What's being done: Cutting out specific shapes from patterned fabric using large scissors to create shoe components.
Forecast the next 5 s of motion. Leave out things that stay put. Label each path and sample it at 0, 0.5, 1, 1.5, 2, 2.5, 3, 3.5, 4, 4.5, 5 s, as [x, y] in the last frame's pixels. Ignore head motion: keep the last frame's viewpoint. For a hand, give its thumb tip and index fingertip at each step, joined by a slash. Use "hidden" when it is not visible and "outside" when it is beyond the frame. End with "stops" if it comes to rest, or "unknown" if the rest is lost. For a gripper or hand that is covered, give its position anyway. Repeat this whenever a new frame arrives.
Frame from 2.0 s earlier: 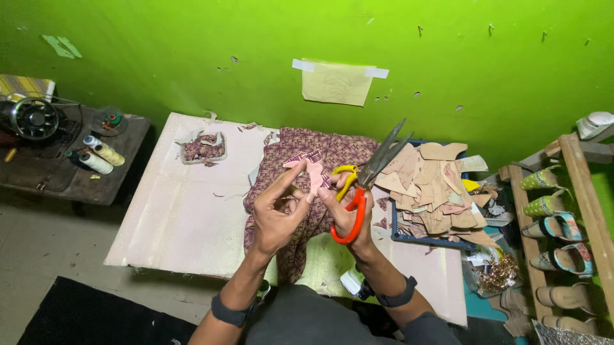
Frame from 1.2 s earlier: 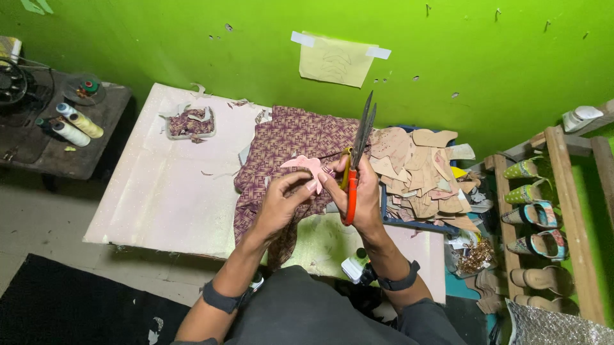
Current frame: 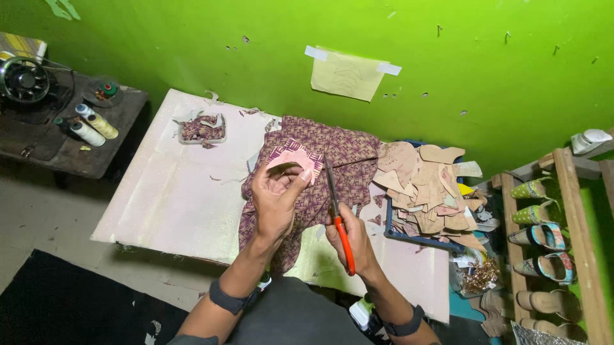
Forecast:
large scissors with orange and yellow handles: [335, 211] [328, 214] [323, 212] [325, 211] [328, 213] [328, 213] [327, 211] [334, 207] [370, 186] [368, 189] [328, 220]
pink shoe piece with patterned fabric: [298, 157] [302, 157] [299, 156] [300, 156] [300, 153] [303, 154] [303, 155] [294, 157] [317, 186] [319, 188] [290, 162]
left hand: [306, 176]/[296, 161] [312, 176]/[301, 161] [310, 173]/[297, 159] [312, 173]/[299, 157] [311, 173]/[299, 154] [312, 175]/[302, 157] [314, 176]/[303, 159] [302, 176]/[292, 158] [317, 208]/[317, 189] [322, 200]/[320, 185] [295, 170]/[290, 158]
right hand: [323, 223]/[329, 223] [326, 234]/[318, 226] [319, 231]/[314, 221] [322, 232]/[319, 226] [325, 233]/[327, 231] [325, 235]/[323, 231] [325, 233]/[323, 231] [333, 227]/[323, 221] [333, 201]/[345, 197] [333, 201]/[347, 197] [323, 231]/[320, 231]

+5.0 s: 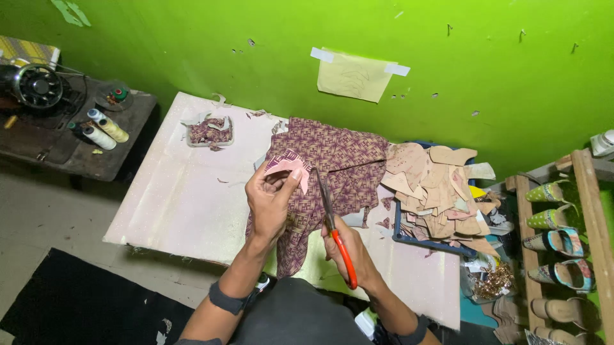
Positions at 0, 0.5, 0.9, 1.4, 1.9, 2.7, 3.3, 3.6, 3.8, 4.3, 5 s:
large scissors with orange and yellow handles: [331, 225] [326, 220] [326, 212] [330, 216] [334, 221] [333, 213] [366, 193] [366, 192] [367, 194] [343, 224] [337, 216]
pink shoe piece with patterned fabric: [293, 166] [300, 167] [304, 167] [305, 167] [307, 171] [315, 175] [320, 195] [323, 200] [322, 198] [311, 183] [323, 184]
left hand: [298, 174]/[293, 162] [306, 178]/[300, 165] [311, 179]/[305, 167] [312, 180]/[307, 169] [310, 182]/[309, 169] [318, 186]/[318, 174] [322, 204]/[323, 195] [325, 210]/[325, 201] [324, 201]/[325, 193] [310, 184]/[308, 183] [323, 184]/[321, 186]
right hand: [326, 237]/[324, 235] [326, 236]/[317, 233] [328, 230]/[320, 232] [333, 232]/[327, 236] [332, 237]/[335, 239] [331, 233]/[327, 231] [338, 207]/[347, 204] [334, 204]/[348, 202] [334, 205]/[348, 203] [340, 241]/[332, 235] [336, 234]/[324, 232]

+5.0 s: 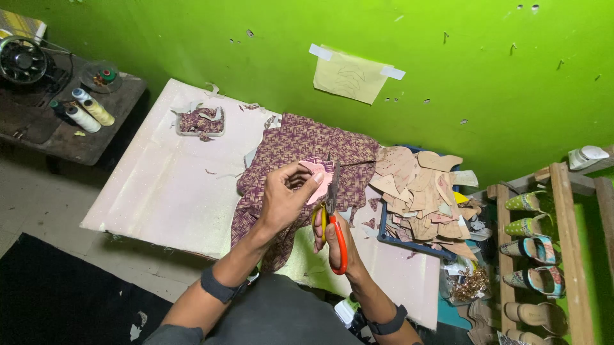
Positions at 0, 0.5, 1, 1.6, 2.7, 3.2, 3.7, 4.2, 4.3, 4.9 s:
large scissors with orange and yellow handles: [331, 209] [335, 221] [340, 227] [340, 229] [334, 213] [346, 202] [359, 196] [365, 195] [365, 194] [324, 213]
pink shoe piece with patterned fabric: [319, 176] [314, 181] [322, 190] [322, 192] [323, 185] [318, 186] [320, 204] [323, 201] [323, 200] [316, 180]
left hand: [320, 177]/[318, 178] [316, 182]/[314, 183] [321, 193]/[322, 190] [322, 196]/[321, 196] [323, 188]/[321, 189] [319, 189]/[318, 189] [321, 209]/[320, 205] [323, 197]/[323, 194] [322, 197]/[324, 191] [314, 177]/[315, 173]
right hand: [331, 225]/[317, 225] [336, 241]/[332, 241] [339, 253]/[336, 240] [336, 254]/[338, 241] [333, 236]/[328, 229] [329, 214]/[336, 216] [330, 204]/[344, 203] [333, 199]/[348, 200] [333, 199]/[348, 200] [325, 233]/[314, 225]

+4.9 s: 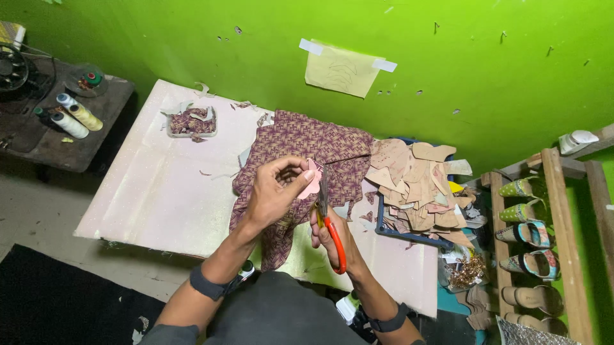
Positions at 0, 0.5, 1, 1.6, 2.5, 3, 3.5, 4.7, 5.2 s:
large scissors with orange and yellow handles: [322, 211] [327, 210] [332, 214] [332, 212] [329, 207] [328, 208] [329, 204] [337, 207] [339, 229]
pink shoe piece with patterned fabric: [313, 178] [313, 180] [310, 184] [315, 187] [316, 183] [316, 182] [310, 176] [311, 195] [313, 212]
left hand: [311, 175]/[312, 170] [312, 178]/[312, 173] [310, 178]/[310, 174] [314, 181]/[316, 176] [314, 181]/[315, 170] [314, 180]/[315, 169] [308, 175]/[307, 164] [311, 193]/[312, 185] [311, 216]/[313, 204]
right hand: [324, 231]/[312, 223] [330, 229]/[321, 228] [332, 237]/[337, 234] [329, 235]/[327, 224] [324, 231]/[322, 218] [325, 232]/[323, 227] [322, 225]/[328, 225] [324, 217]/[340, 222] [341, 244]/[347, 232]

